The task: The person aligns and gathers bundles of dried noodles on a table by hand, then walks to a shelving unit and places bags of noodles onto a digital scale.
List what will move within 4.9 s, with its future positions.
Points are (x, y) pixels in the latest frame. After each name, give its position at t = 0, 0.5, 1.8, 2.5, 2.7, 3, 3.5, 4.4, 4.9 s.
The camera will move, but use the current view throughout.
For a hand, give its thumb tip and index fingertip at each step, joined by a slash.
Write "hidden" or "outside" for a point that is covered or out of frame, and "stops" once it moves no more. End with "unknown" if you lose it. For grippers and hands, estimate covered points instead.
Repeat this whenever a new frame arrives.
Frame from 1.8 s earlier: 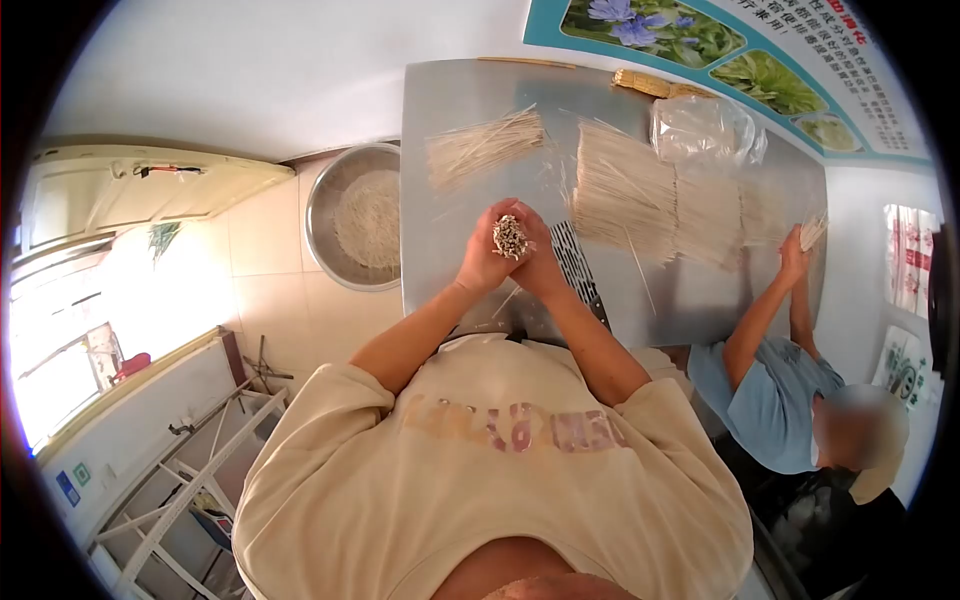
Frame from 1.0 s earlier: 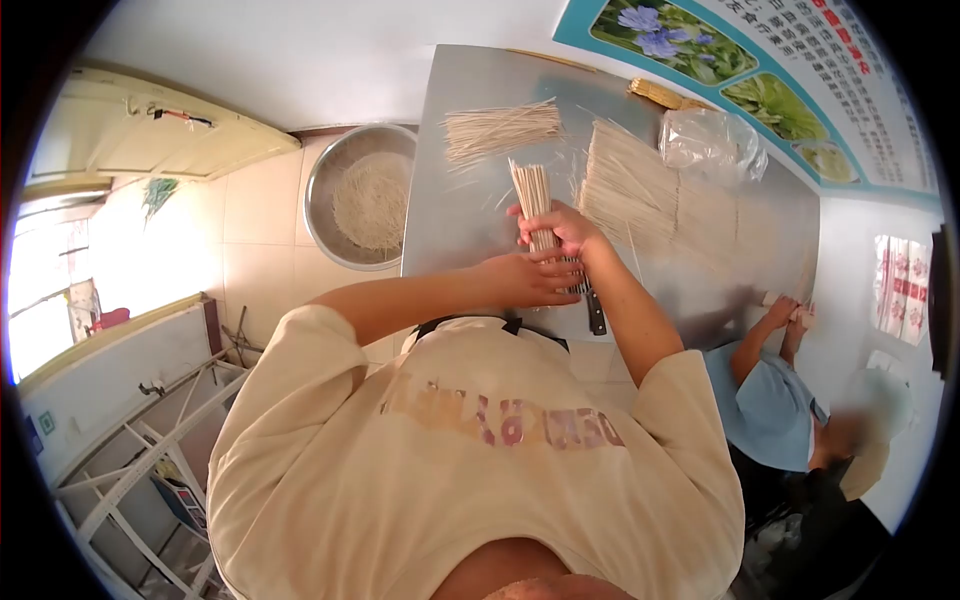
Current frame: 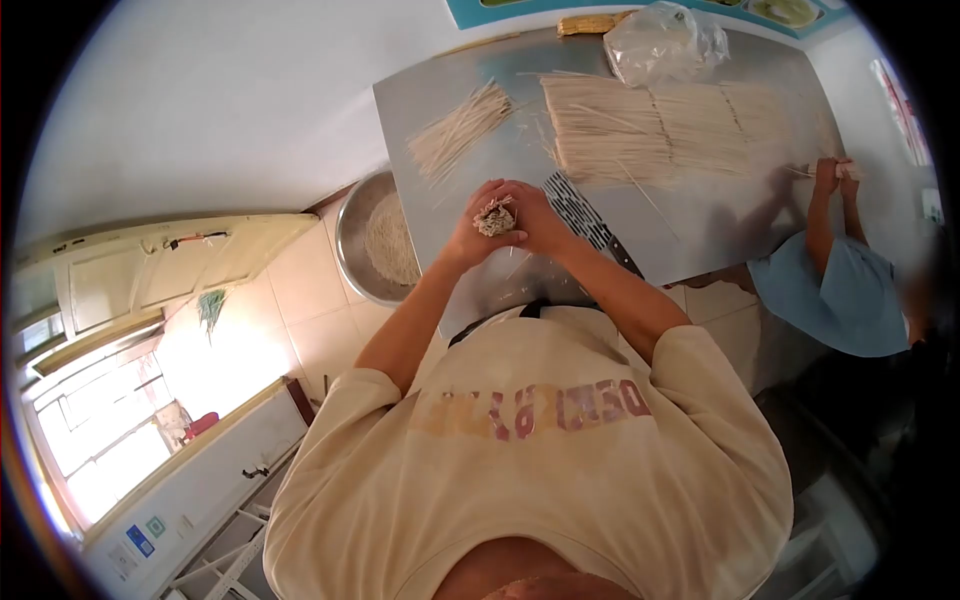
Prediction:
bundle of dried noodles: (495, 219) (470, 200) (474, 227) (495, 228) (510, 204) (527, 177) (506, 193) (499, 238) (502, 233)
left hand: (525, 236)/(516, 193) (482, 196)/(475, 174) (505, 256)/(498, 202) (500, 243)/(505, 204) (519, 208)/(520, 155) (527, 178)/(509, 142) (505, 273)/(514, 251) (479, 281)/(534, 262) (489, 273)/(527, 267)
right hand: (499, 229)/(494, 207) (536, 229)/(546, 187) (476, 255)/(465, 232) (496, 253)/(484, 227) (497, 232)/(488, 191) (514, 165)/(508, 148) (556, 157)/(484, 166) (530, 181)/(480, 174) (520, 189)/(484, 178)

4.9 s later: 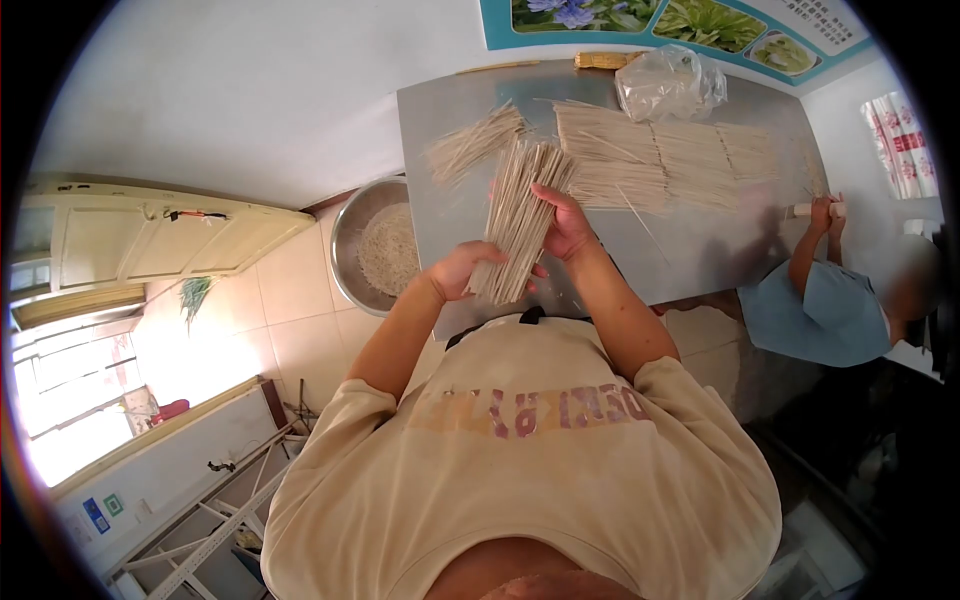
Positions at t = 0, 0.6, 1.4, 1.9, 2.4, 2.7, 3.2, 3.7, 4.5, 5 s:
bundle of dried noodles: (521, 220) (528, 222) (523, 206) (533, 233) (531, 235) (539, 229) (549, 220) (556, 215) (576, 211) (574, 201)
left hand: (507, 254)/(539, 256) (524, 262)/(539, 251) (525, 256)/(545, 247) (520, 304)/(549, 273) (520, 307)/(553, 276) (518, 228)/(537, 237) (522, 237)/(530, 234) (526, 229)/(533, 222) (548, 239)/(549, 232) (551, 238)/(550, 232)
right hand: (543, 181)/(507, 172) (549, 194)/(511, 175) (550, 167)/(513, 169) (575, 181)/(512, 189) (560, 183)/(514, 178) (552, 182)/(534, 172) (564, 172)/(553, 167) (567, 173)/(560, 169) (591, 170)/(589, 176) (591, 168)/(587, 168)

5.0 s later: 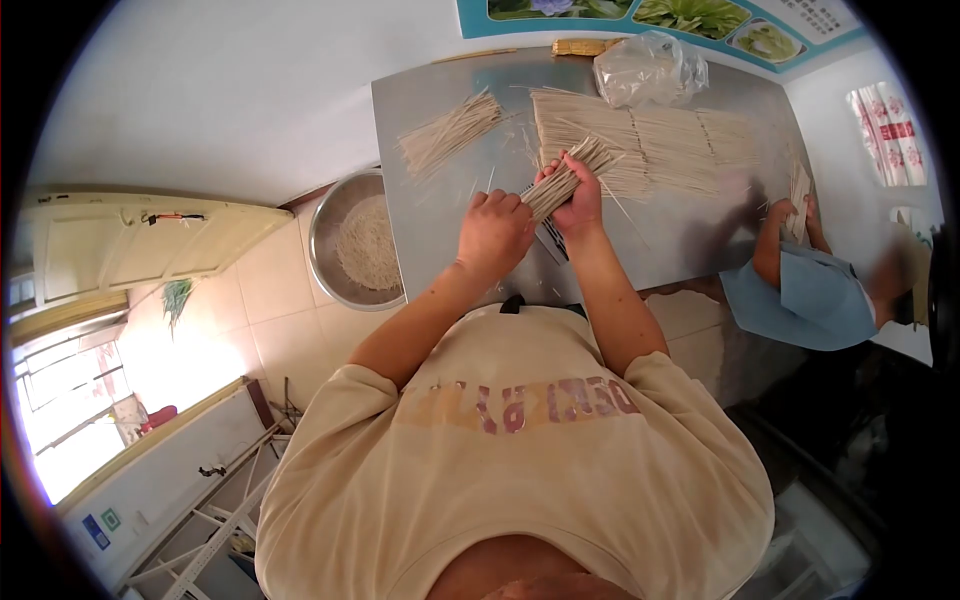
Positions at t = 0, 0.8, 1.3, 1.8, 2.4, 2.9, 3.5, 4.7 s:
bundle of dried noodles: (552, 189) (555, 199) (529, 218) (516, 220) (521, 187) (518, 211) (522, 196) (508, 237)
left hand: (529, 227)/(527, 221) (433, 247)/(429, 244) (522, 260)/(525, 245) (499, 292)/(519, 265) (493, 219)/(487, 179) (520, 187)/(528, 200) (507, 173)/(500, 171) (505, 249)/(541, 258)
right hand: (569, 155)/(564, 155) (586, 159)/(582, 159) (547, 170)/(539, 166) (533, 172)/(528, 152) (518, 146)/(526, 119) (528, 145)/(532, 132) (519, 148)/(531, 130) (546, 163)/(496, 171)

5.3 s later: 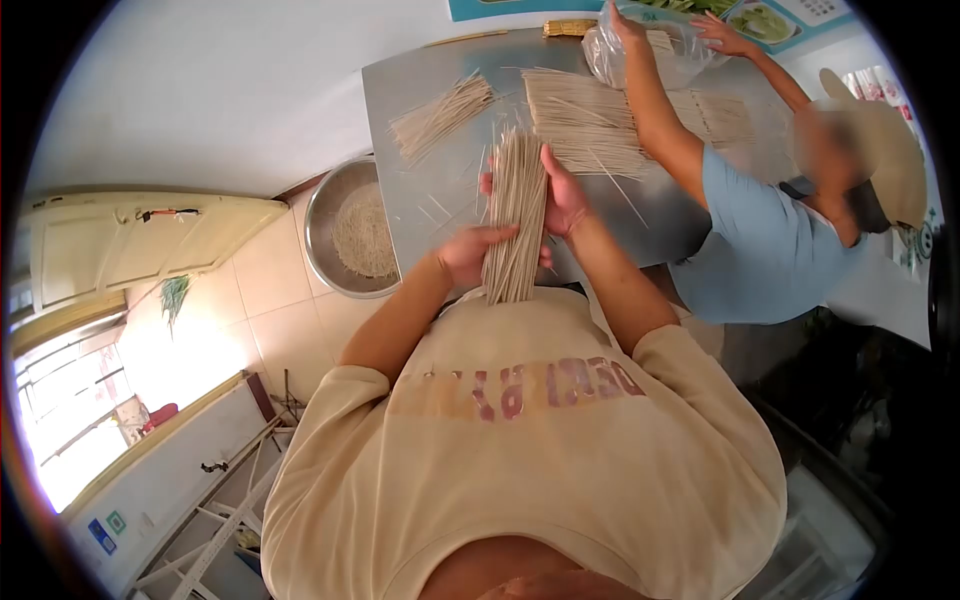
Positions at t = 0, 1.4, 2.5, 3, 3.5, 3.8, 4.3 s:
bundle of dried noodles: (516, 214) (664, 82) (647, 47) (649, 41) hidden hidden hidden
cleaver with striped blade: (561, 214) (561, 214) (561, 214) (561, 214) (549, 209) (575, 231) (532, 193)
left hand: (517, 216)/(544, 233) (495, 188)/(513, 190) (497, 240)/(486, 241) (538, 276)/(525, 285) (445, 224)/(436, 224) (506, 183)/(495, 157) (384, 195)/(374, 176)
right hand: (553, 142)/(499, 158) (673, 63)/(672, 62) (641, 62)/(649, 53) (605, 212)/(607, 202) (596, 243)/(596, 221) (619, 279)/(617, 260) (570, 240)/(569, 223)

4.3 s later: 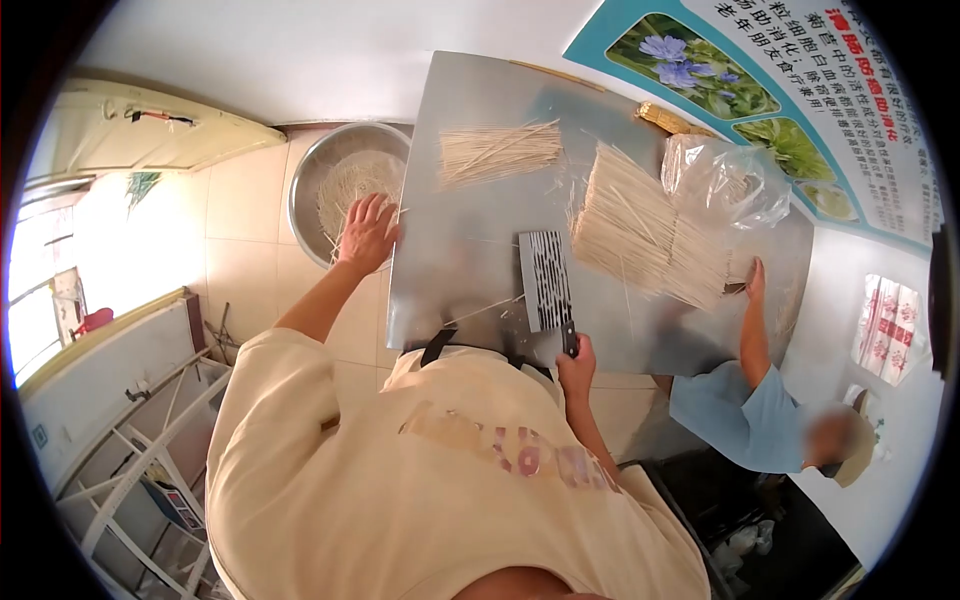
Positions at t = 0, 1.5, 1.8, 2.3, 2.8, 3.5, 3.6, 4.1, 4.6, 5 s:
bundle of dried noodles: (499, 150) (502, 247) (507, 282) (519, 207) (527, 161) (557, 223) (564, 227) (630, 237) (572, 271) (570, 296)
left hand: (400, 229)/(397, 202) (516, 259)/(513, 266) (502, 319)/(521, 320) (534, 212)/(521, 177) (543, 167)/(533, 156) (531, 275)/(539, 288) (525, 277)/(540, 300) (486, 292)/(498, 311) (553, 307)/(559, 323) (555, 332)/(564, 341)
right hand: (564, 353)/(570, 336) (561, 264)/(553, 252) (500, 257)/(492, 263) (496, 198)/(499, 181) (506, 181)/(517, 154) (555, 196)/(548, 202) (568, 196)/(560, 202) (638, 213)/(633, 218) (592, 267)/(567, 233) (621, 255)/(584, 226)

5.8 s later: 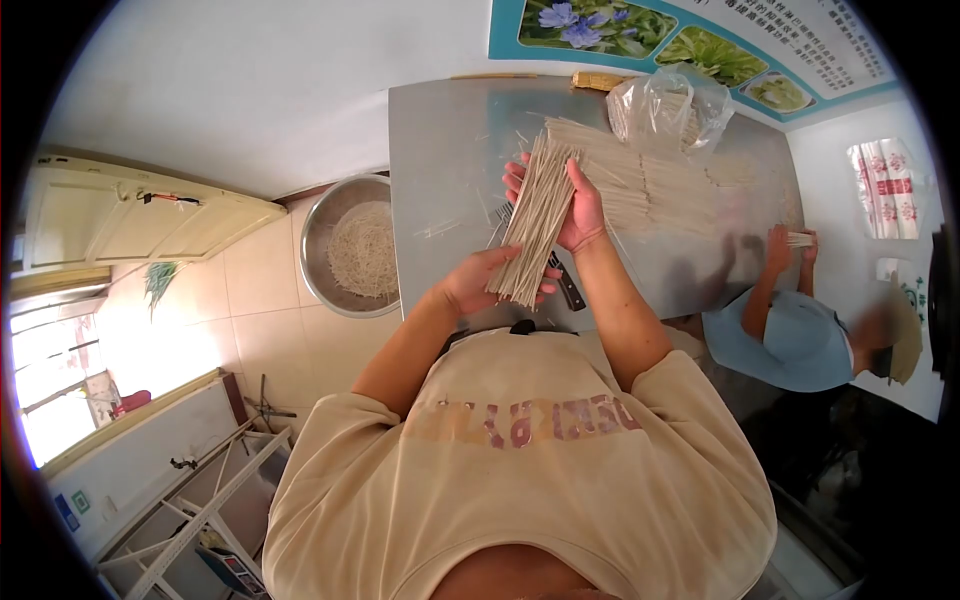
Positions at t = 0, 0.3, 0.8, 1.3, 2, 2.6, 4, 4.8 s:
bundle of dried noodles: (535, 222) (540, 216) (546, 231) (537, 219) (478, 225) (528, 241) (616, 212) (765, 85)
left hand: (518, 240)/(552, 254) (531, 258)/(542, 252) (531, 289)/(551, 272) (522, 288)/(539, 271) (490, 268)/(496, 265) (519, 296)/(528, 291) (491, 259)/(522, 248) (475, 261)/(498, 258)

